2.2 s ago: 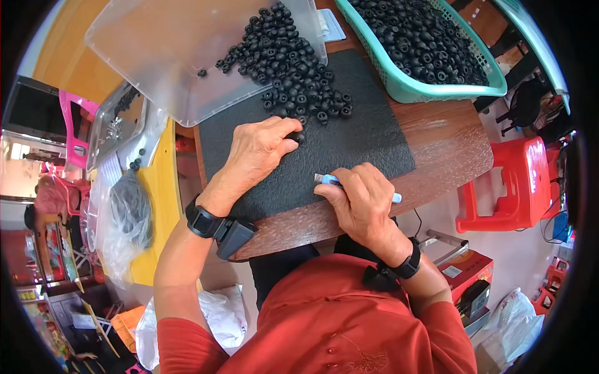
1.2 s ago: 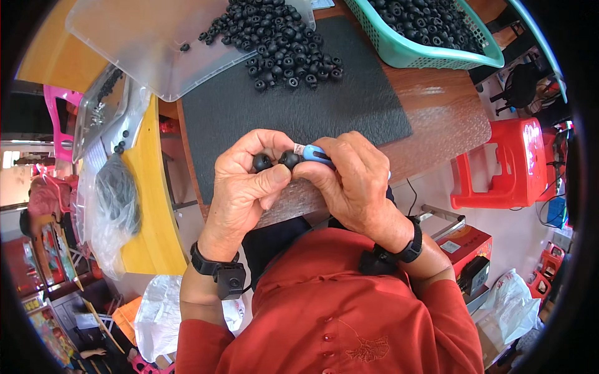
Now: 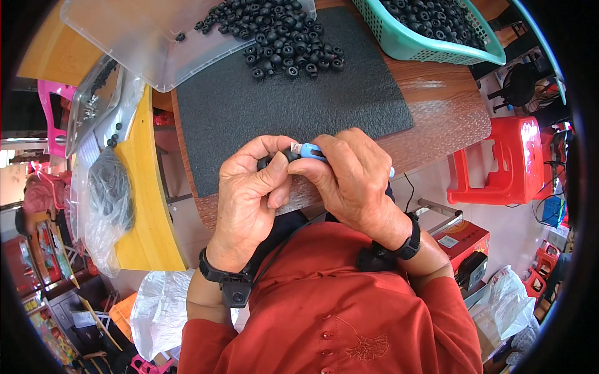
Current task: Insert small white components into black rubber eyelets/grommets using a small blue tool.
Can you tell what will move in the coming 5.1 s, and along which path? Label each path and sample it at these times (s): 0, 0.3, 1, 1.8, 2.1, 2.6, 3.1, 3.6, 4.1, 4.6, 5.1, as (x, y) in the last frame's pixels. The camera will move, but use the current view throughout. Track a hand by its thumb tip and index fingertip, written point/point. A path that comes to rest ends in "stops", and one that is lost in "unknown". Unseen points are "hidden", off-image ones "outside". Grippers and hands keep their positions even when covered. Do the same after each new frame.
small blue utility knife: (314, 151) (313, 150) (333, 137) (343, 144) (349, 138) (346, 143) (349, 140) (326, 139) (318, 144) (314, 156) (323, 144)
small bunch of black rubber grommets: (289, 156) (290, 155) (287, 144) hidden hidden hidden hidden hidden hidden hidden hidden
black rubber grommet: hidden hidden hidden hidden hidden hidden (283, 103) (292, 138) (292, 148) (294, 146) (237, 96)
left hand: (280, 151)/(290, 143) (281, 146)/(291, 143) (273, 140)/(292, 132) outside outside/(315, 1) (293, 82)/(290, 70) (282, 109)/(281, 99) (279, 132)/(292, 127) (280, 146)/(289, 133) (285, 142)/(292, 135) (220, 77)/(235, 83)
right hand: (293, 163)/(318, 150) (298, 159)/(324, 156) (312, 147)/(335, 141) (325, 149)/(349, 147) (333, 144)/(357, 144) (330, 147)/(351, 142) (330, 145)/(353, 143) (303, 154)/(328, 139) (294, 160)/(322, 145) (298, 161)/(321, 159) (301, 156)/(327, 148)

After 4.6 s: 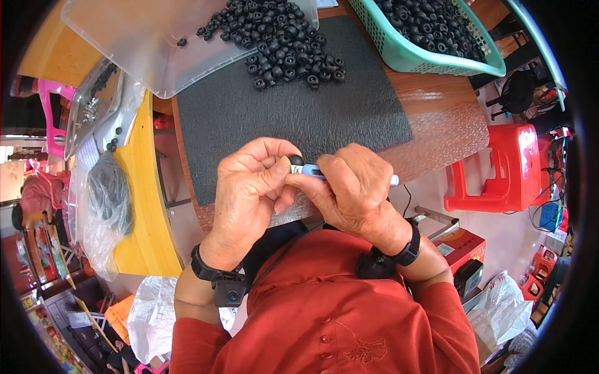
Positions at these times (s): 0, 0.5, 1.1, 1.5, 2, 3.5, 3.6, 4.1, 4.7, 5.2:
small blue utility knife: (314, 171) (323, 159) (321, 154) (322, 155) (320, 151) (323, 160) (324, 160) (320, 157) (331, 155) (332, 152)
black rubber grommet: (295, 161) (239, 108) hidden hidden hidden hidden hidden hidden hidden hidden
black rubber grommet: hidden hidden hidden (253, 92) (291, 153) (300, 166) (298, 167) (300, 161) hidden hidden
left hand: (286, 158)/(293, 150) (222, 89)/(237, 95) (267, 89)/(251, 85) (258, 99)/(251, 97) (277, 133)/(294, 144) (284, 154)/(305, 162) (282, 154)/(303, 162) (285, 150)/(301, 153) (258, 82)/(256, 90) (278, 99)/(271, 90)
right hand: (298, 176)/(321, 174) (301, 170)/(327, 163) (302, 163)/(327, 159) (302, 165)/(327, 160) (295, 166)/(322, 151) (298, 173)/(325, 158) (299, 174)/(326, 158) (299, 168)/(326, 158) (308, 166)/(334, 157) (310, 160)/(336, 154)

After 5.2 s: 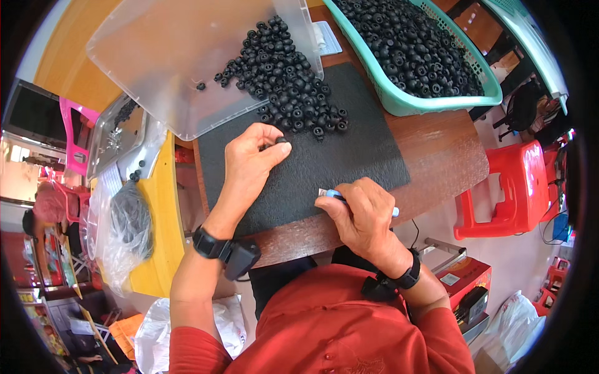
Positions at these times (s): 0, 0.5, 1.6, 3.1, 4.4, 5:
small blue utility knife: (335, 194) (326, 200) (324, 207) (356, 197) (358, 190) (326, 208)
black rubber grommet: (281, 141) (299, 207) (307, 206) hidden hidden hidden
black rubber grommet: hidden hidden hidden hidden (290, 178) (302, 211)
left hand: (288, 145)/(282, 136) (301, 217)/(299, 191) (298, 204)/(310, 203) (262, 124)/(260, 115) (289, 173)/(289, 171) (286, 202)/(303, 198)
right hand: (315, 202)/(338, 196) (302, 217)/(329, 200) (306, 217)/(329, 209) (341, 203)/(361, 199) (341, 196)/(363, 195) (305, 222)/(329, 207)

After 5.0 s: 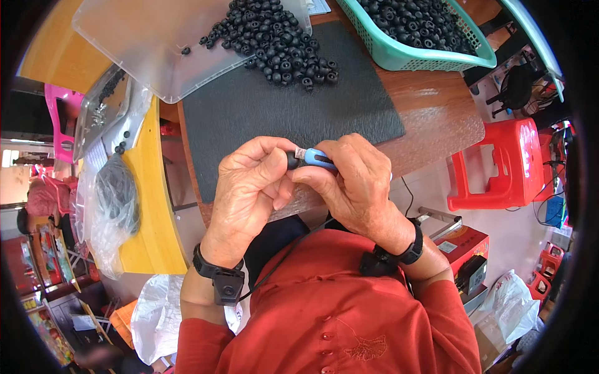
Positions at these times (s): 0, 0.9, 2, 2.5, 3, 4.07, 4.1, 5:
small blue utility knife: (317, 158) (316, 159) (319, 158) (320, 166) (323, 151) (338, 144) (337, 143) (319, 146)
black rubber grommet: (291, 160) (298, 162) (300, 162) (296, 165) (277, 154) hidden hidden hidden
left hand: (274, 149)/(292, 147) (279, 148)/(299, 153) (282, 148)/(300, 152) (280, 149)/(298, 157) (259, 141)/(278, 149) (263, 67)/(254, 64) (263, 67)/(254, 64) (259, 90)/(256, 86)
right hand: (296, 175)/(321, 156) (297, 170)/(323, 160) (297, 169)/(325, 155) (295, 175)/(326, 166) (306, 162)/(324, 147) (321, 149)/(331, 134) (320, 149)/(331, 134) (305, 153)/(321, 141)

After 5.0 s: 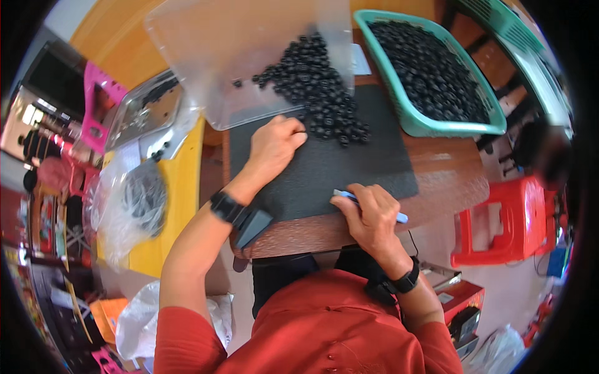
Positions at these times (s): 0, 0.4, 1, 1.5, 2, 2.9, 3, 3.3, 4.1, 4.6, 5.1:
small blue utility knife: (348, 195) (347, 199) (338, 209) (338, 212) (348, 206) (344, 200) (343, 201) (344, 200) (342, 198) (357, 194) (349, 201)
black rubber grommet: hidden (307, 193) (320, 210) (323, 212) (321, 210) hidden hidden hidden hidden hidden hidden
black rubber grommet: hidden hidden hidden hidden hidden hidden (303, 127) (303, 127) (303, 141) (323, 186) (330, 202)
left hand: (304, 136)/(301, 132) (300, 188)/(314, 185) (311, 198)/(322, 198) (314, 200)/(326, 207) (312, 197)/(324, 203) (301, 116)/(295, 110) (301, 120)/(292, 117) (300, 117)/(297, 119) (307, 149)/(298, 136) (322, 184)/(327, 182) (326, 199)/(332, 193)
right hand: (336, 199)/(350, 191) (330, 206)/(349, 193) (317, 220)/(342, 205) (322, 219)/(346, 213) (328, 215)/(351, 202) (329, 207)/(350, 201) (330, 207)/(350, 202) (329, 206)/(350, 202) (330, 204)/(349, 205) (335, 203)/(359, 194) (324, 214)/(352, 200)

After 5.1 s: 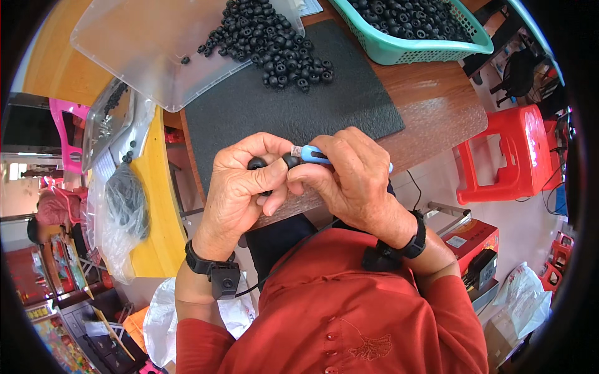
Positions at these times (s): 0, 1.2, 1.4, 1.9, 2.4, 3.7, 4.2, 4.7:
small blue utility knife: (314, 154) (332, 156) (329, 160) (328, 156) (333, 154) (321, 149) (310, 163) (313, 166)
black rubber grommet: (290, 161) (294, 128) (325, 35) hidden hidden hidden hidden hidden
black rubber grommet: hidden hidden hidden hidden hidden (280, 149) (288, 171) (294, 173)
left hand: (281, 159)/(291, 150) (280, 117)/(296, 122) (314, 24)/(328, 28) outside (254, 87)/(250, 79) (278, 151)/(281, 137) (284, 174)/(287, 156) (287, 176)/(294, 163)
right hand: (288, 175)/(316, 153) (317, 166)/(339, 155) (316, 167)/(336, 159) (315, 163)/(339, 159) (319, 161)/(339, 157) (301, 166)/(324, 147) (290, 183)/(314, 160) (297, 178)/(325, 170)

